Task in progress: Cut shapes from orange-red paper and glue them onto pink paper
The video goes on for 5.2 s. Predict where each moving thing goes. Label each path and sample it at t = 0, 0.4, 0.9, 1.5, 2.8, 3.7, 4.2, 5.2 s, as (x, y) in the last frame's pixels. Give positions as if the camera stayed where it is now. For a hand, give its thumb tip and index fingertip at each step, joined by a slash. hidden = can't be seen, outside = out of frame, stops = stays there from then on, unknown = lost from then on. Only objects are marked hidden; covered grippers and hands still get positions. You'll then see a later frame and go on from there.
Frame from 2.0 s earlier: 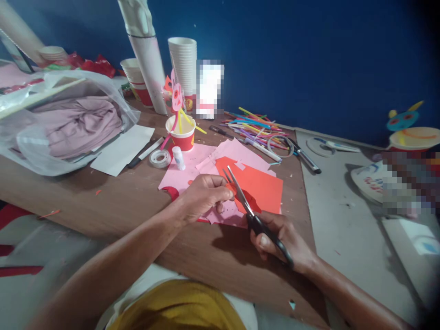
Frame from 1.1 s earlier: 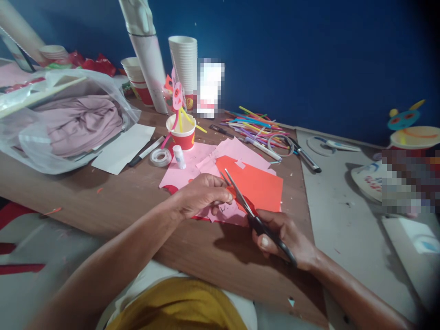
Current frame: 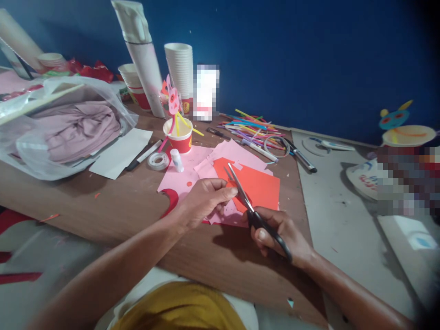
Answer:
left hand: (239, 190)/(230, 201) (233, 193)/(227, 200) (233, 197)/(228, 201) (237, 191)/(227, 201) (230, 196)/(228, 200) (234, 193)/(228, 199) stops
right hand: (251, 233)/(250, 230) (251, 237)/(253, 236) (251, 238)/(255, 239) (253, 235)/(253, 232) (253, 239)/(246, 234) stops

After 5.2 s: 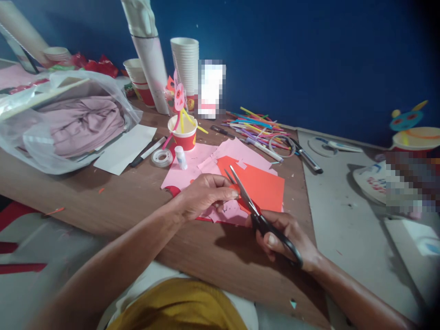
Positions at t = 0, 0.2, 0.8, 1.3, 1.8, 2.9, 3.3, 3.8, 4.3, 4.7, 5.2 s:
black-handled scissors: (258, 215) (258, 216) (259, 218) (258, 214) (258, 216) (259, 218) (258, 217) (287, 186) (266, 204) (261, 213) (262, 216)
right hand: (261, 237)/(251, 234) (260, 238)/(254, 235) (259, 244)/(259, 238) (262, 236)/(255, 232) (260, 240)/(258, 237) (262, 242)/(247, 229) (261, 240)/(249, 231) (287, 200)/(272, 194) (262, 225)/(255, 212) (267, 235)/(258, 231) (267, 238)/(262, 236)

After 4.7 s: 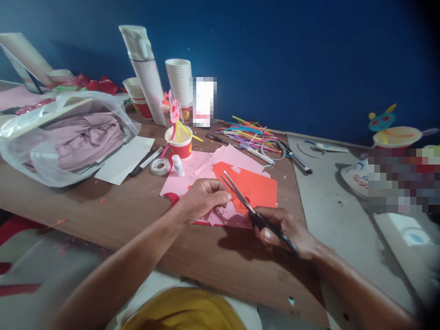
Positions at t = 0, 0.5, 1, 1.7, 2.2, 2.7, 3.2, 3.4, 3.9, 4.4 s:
black-handled scissors: (254, 214) (255, 216) (255, 216) (254, 215) (256, 209) (267, 193) (267, 193) (269, 191) (263, 194) (263, 193)
small orange-red paper circle: (231, 195) (231, 197) (232, 197) (232, 197) (231, 195) (229, 189) (210, 183) (191, 186) (204, 199) (189, 183)
left hand: (233, 197)/(227, 201) (232, 197)/(229, 201) (232, 198)/(227, 201) (231, 199)/(227, 201) (231, 196)/(226, 201) (228, 189)/(227, 198) (208, 185)/(204, 188) (188, 186)/(185, 190) (199, 199)/(201, 203) (184, 184)/(181, 189)
right hand: (260, 233)/(253, 231) (260, 236)/(257, 236) (260, 236)/(259, 237) (258, 235)/(257, 236) (257, 226)/(253, 224) (263, 204)/(256, 200) (261, 205)/(257, 199) (263, 202)/(258, 196) (256, 209)/(255, 198) (257, 206)/(255, 197)

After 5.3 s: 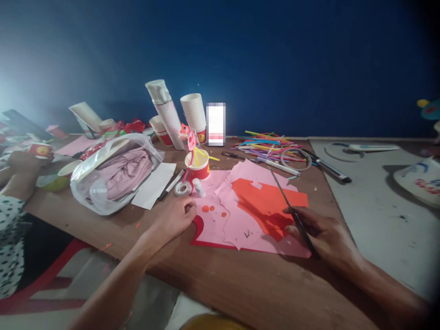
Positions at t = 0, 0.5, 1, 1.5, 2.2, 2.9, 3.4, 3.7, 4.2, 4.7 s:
black-handled scissors: (291, 209) (291, 209) (305, 201) (298, 201) (335, 193) (309, 200) (312, 203) (298, 212) (283, 226) (282, 223)
orange-red paper scrap: (276, 226) (276, 226) (276, 226) (284, 221) (279, 220) (276, 218) (277, 217) (265, 209) (253, 197) (259, 207)
left hand: (196, 207)/(197, 213) (236, 219)/(242, 223) (277, 223)/(275, 217) (286, 220)/(283, 218) (265, 211)/(262, 212) (258, 199)/(255, 197) (293, 220)/(282, 223) (274, 205)/(273, 209) (257, 198)/(261, 200) (265, 205)/(268, 206)
right hand: (287, 226)/(284, 215) (286, 225)/(283, 212) (297, 216)/(291, 204) (292, 216)/(286, 207) (317, 210)/(310, 192) (289, 223)/(291, 205) (289, 224)/(293, 207) (283, 231)/(283, 215) (285, 247)/(281, 241) (289, 250)/(279, 242)

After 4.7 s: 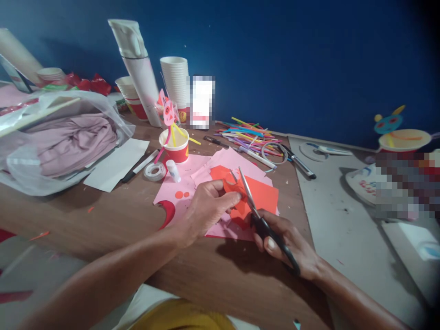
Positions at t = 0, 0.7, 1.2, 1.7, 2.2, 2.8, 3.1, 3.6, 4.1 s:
orange-red paper scrap: (236, 196) (237, 199) (236, 200) (236, 202) (236, 203) (237, 203) (236, 205) (236, 208) (238, 209)
left hand: (243, 195)/(245, 196) (241, 196)/(244, 197) (241, 196)/(243, 198) (243, 198)/(245, 200) (241, 200)/(240, 201) (243, 195)/(242, 199) (240, 199)/(240, 204) (238, 200)/(235, 206) (242, 196)/(239, 205)
right hand: (260, 241)/(250, 231) (260, 239)/(255, 235) (259, 238)/(253, 235) (260, 241)/(255, 238) (259, 242)/(252, 237) (260, 240)/(254, 237) (259, 242)/(249, 234) (256, 243)/(255, 241) (257, 240)/(250, 235)

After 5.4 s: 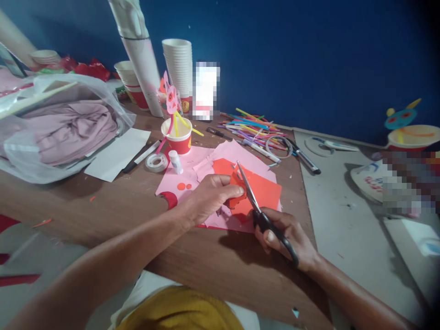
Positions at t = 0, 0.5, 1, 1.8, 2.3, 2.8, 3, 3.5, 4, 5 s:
left hand: (245, 191)/(241, 199) (243, 192)/(241, 199) (240, 195)/(238, 202) (241, 189)/(237, 197) (238, 192)/(234, 198) (236, 193)/(234, 197) (237, 194)/(232, 198) (236, 197)/(236, 199) (238, 194)/(239, 195) (239, 194)/(244, 196)

